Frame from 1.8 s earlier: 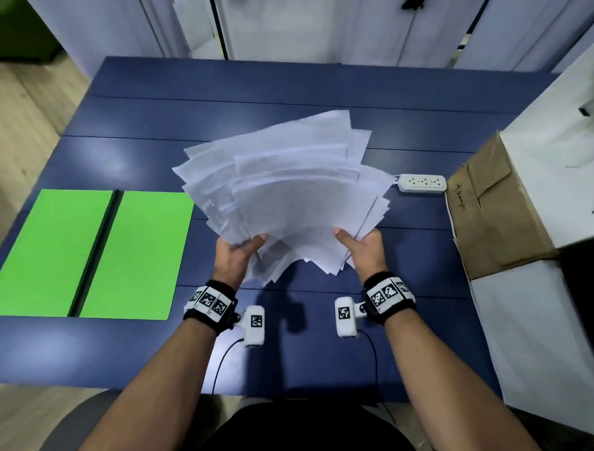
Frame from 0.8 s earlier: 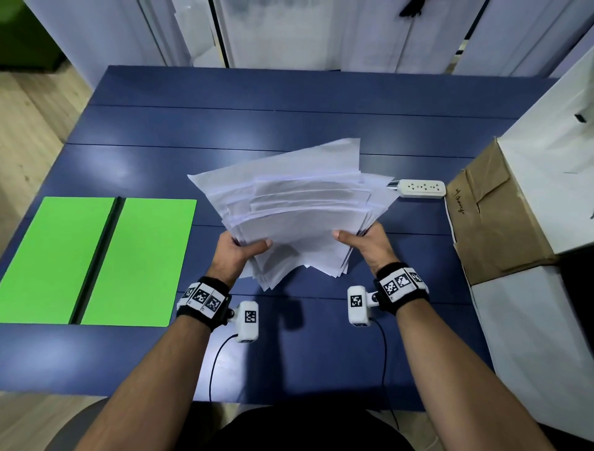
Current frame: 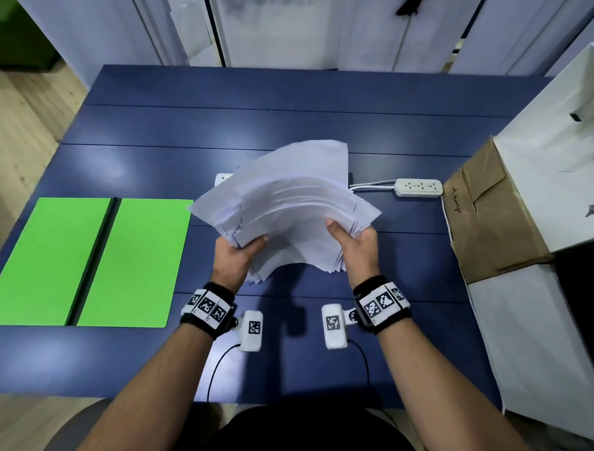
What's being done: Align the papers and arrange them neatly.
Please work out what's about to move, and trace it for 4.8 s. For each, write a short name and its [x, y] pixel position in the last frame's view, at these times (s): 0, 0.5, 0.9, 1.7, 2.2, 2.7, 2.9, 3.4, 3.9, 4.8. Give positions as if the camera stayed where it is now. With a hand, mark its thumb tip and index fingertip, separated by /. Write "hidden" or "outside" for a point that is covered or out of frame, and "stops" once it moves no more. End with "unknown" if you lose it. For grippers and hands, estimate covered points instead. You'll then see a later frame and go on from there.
stack of white papers: [290, 208] [287, 209] [285, 204] [278, 216] [284, 224] [277, 208] [282, 214] [285, 212] [288, 214] [281, 226]
right hand: [329, 221]/[330, 211] [351, 185]/[351, 182] [343, 186]/[347, 179] [337, 187]/[340, 181] [342, 181]/[340, 188] [326, 176]/[331, 172] [335, 186]/[340, 181] [334, 176]/[341, 177] [341, 165]/[346, 172] [300, 179]/[335, 160]

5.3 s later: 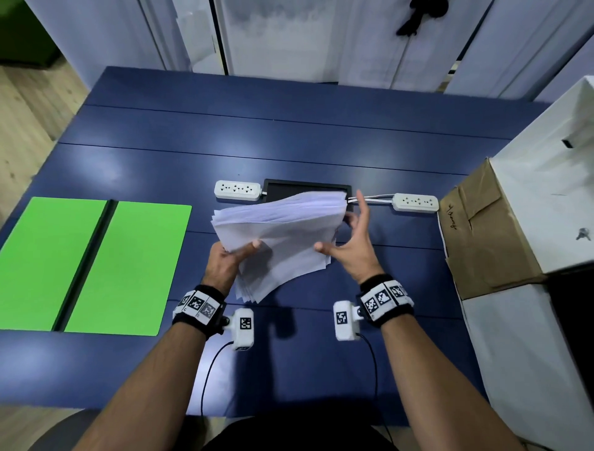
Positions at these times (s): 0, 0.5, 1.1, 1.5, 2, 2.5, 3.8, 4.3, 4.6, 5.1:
stack of white papers: [280, 238] [288, 247] [285, 248] [285, 249] [286, 240] [285, 246] [288, 244] [295, 249] [307, 244] [291, 243]
left hand: [259, 246]/[259, 236] [264, 252]/[260, 237] [227, 218]/[245, 227] [220, 220]/[244, 227] [259, 232]/[254, 222] [231, 208]/[246, 232] [265, 247]/[257, 234] [282, 226]/[265, 204] [297, 228]/[301, 210] [269, 224]/[258, 218]
right hand: [313, 241]/[354, 193] [319, 247]/[328, 235] [332, 223]/[333, 219] [342, 216]/[334, 218] [320, 232]/[327, 220] [311, 236]/[341, 211] [315, 247]/[331, 227] [320, 246]/[321, 236] [319, 244]/[319, 234] [331, 272]/[366, 251]

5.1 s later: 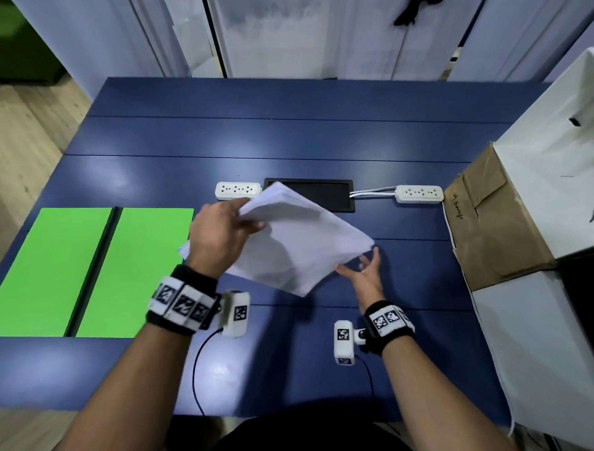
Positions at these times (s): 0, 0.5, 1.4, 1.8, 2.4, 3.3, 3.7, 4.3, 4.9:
stack of white papers: [290, 240] [294, 236] [307, 257] [301, 254] [303, 252] [300, 252] [303, 250] [303, 251] [313, 247]
left hand: [265, 221]/[253, 216] [246, 257]/[243, 247] [258, 278]/[251, 266] [255, 278]/[246, 255] [258, 270]/[248, 252] [240, 245]/[247, 249] [237, 244]/[242, 251] [255, 264]/[243, 250] [260, 265]/[250, 245]
right hand: [333, 267]/[368, 245] [354, 240]/[361, 230] [352, 272]/[355, 254] [349, 268]/[357, 247] [355, 244]/[362, 237] [367, 233]/[362, 242] [366, 238]/[361, 241] [350, 263]/[358, 249] [350, 263]/[358, 242]

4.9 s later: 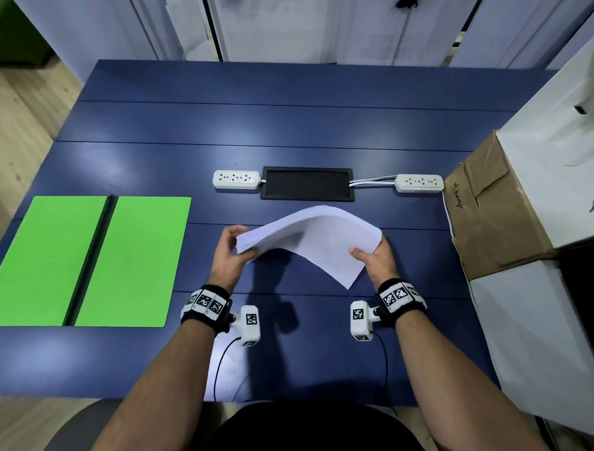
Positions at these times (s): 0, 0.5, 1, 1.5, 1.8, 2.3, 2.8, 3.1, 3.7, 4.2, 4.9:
stack of white papers: [314, 236] [298, 241] [304, 257] [304, 254] [307, 252] [309, 245] [297, 244] [303, 241] [305, 243] stops
left hand: [260, 254]/[250, 234] [250, 250]/[249, 247] [251, 273]/[246, 258] [258, 261]/[234, 241] [299, 248]/[300, 216] [288, 227]/[287, 227] [272, 257]/[269, 243] [276, 258]/[272, 248] [281, 248]/[270, 230] [273, 229]/[269, 227] [265, 219]/[270, 226]
right hand: [350, 252]/[358, 231] [357, 245]/[355, 241] [355, 262]/[357, 250] [353, 262]/[354, 251] [352, 262]/[352, 250] [363, 248]/[378, 230] [328, 244]/[336, 235] [333, 247]/[339, 235] [333, 246]/[343, 225] [344, 236]/[354, 215] [356, 211]/[352, 225]

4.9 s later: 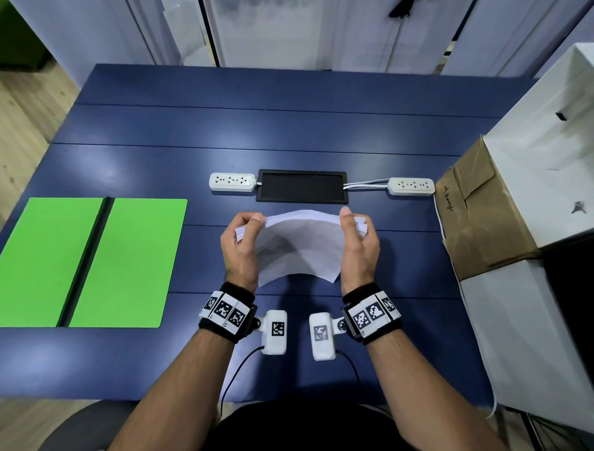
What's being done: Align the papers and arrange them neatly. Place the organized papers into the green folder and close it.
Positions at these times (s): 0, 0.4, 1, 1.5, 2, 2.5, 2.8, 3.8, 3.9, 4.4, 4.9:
stack of white papers: [300, 244] [295, 241] [299, 242] [302, 243] [296, 241] [289, 282] [282, 284] [325, 293] [326, 293] [320, 303] [297, 301]
green folder: [87, 261] [87, 261] [87, 261] [87, 261] [87, 261] [87, 261] [87, 261] [180, 292] [205, 296] [238, 302] [251, 306]
left hand: [260, 219]/[265, 226] [258, 215]/[264, 226] [274, 256]/[269, 243] [278, 265]/[275, 248] [276, 267]/[274, 257] [264, 296]/[266, 285] [260, 301]/[260, 289] [238, 343]/[251, 316] [248, 344]/[264, 315] [228, 343]/[218, 305] [241, 347]/[230, 308]
right hand: [348, 211]/[344, 225] [325, 219]/[338, 213] [322, 249]/[327, 241] [324, 253]/[328, 244] [326, 254]/[326, 238] [311, 290]/[310, 279] [305, 290]/[305, 279] [347, 299]/[350, 290] [349, 299]/[351, 289] [342, 308]/[343, 296] [317, 305]/[319, 297]

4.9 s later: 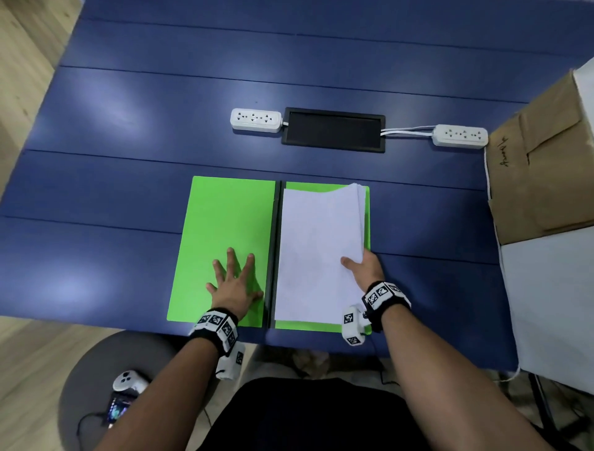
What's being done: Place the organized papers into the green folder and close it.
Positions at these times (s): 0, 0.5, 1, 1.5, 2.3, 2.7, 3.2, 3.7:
green folder: [274, 254] [274, 254] [271, 253] [320, 253] [315, 256] [204, 220] [156, 207] [140, 198]
left hand: [262, 293]/[252, 254] [216, 291]/[177, 279] [188, 274]/[167, 283] [299, 261]/[302, 271] [286, 276]/[261, 270] [179, 245]/[153, 242] [127, 221]/[97, 214] [180, 219]/[179, 200]
right hand: [343, 259]/[345, 251] [351, 254]/[366, 253] [367, 263]/[368, 262] [390, 250]/[376, 255] [352, 263]/[354, 260] [334, 275]/[338, 248] stops

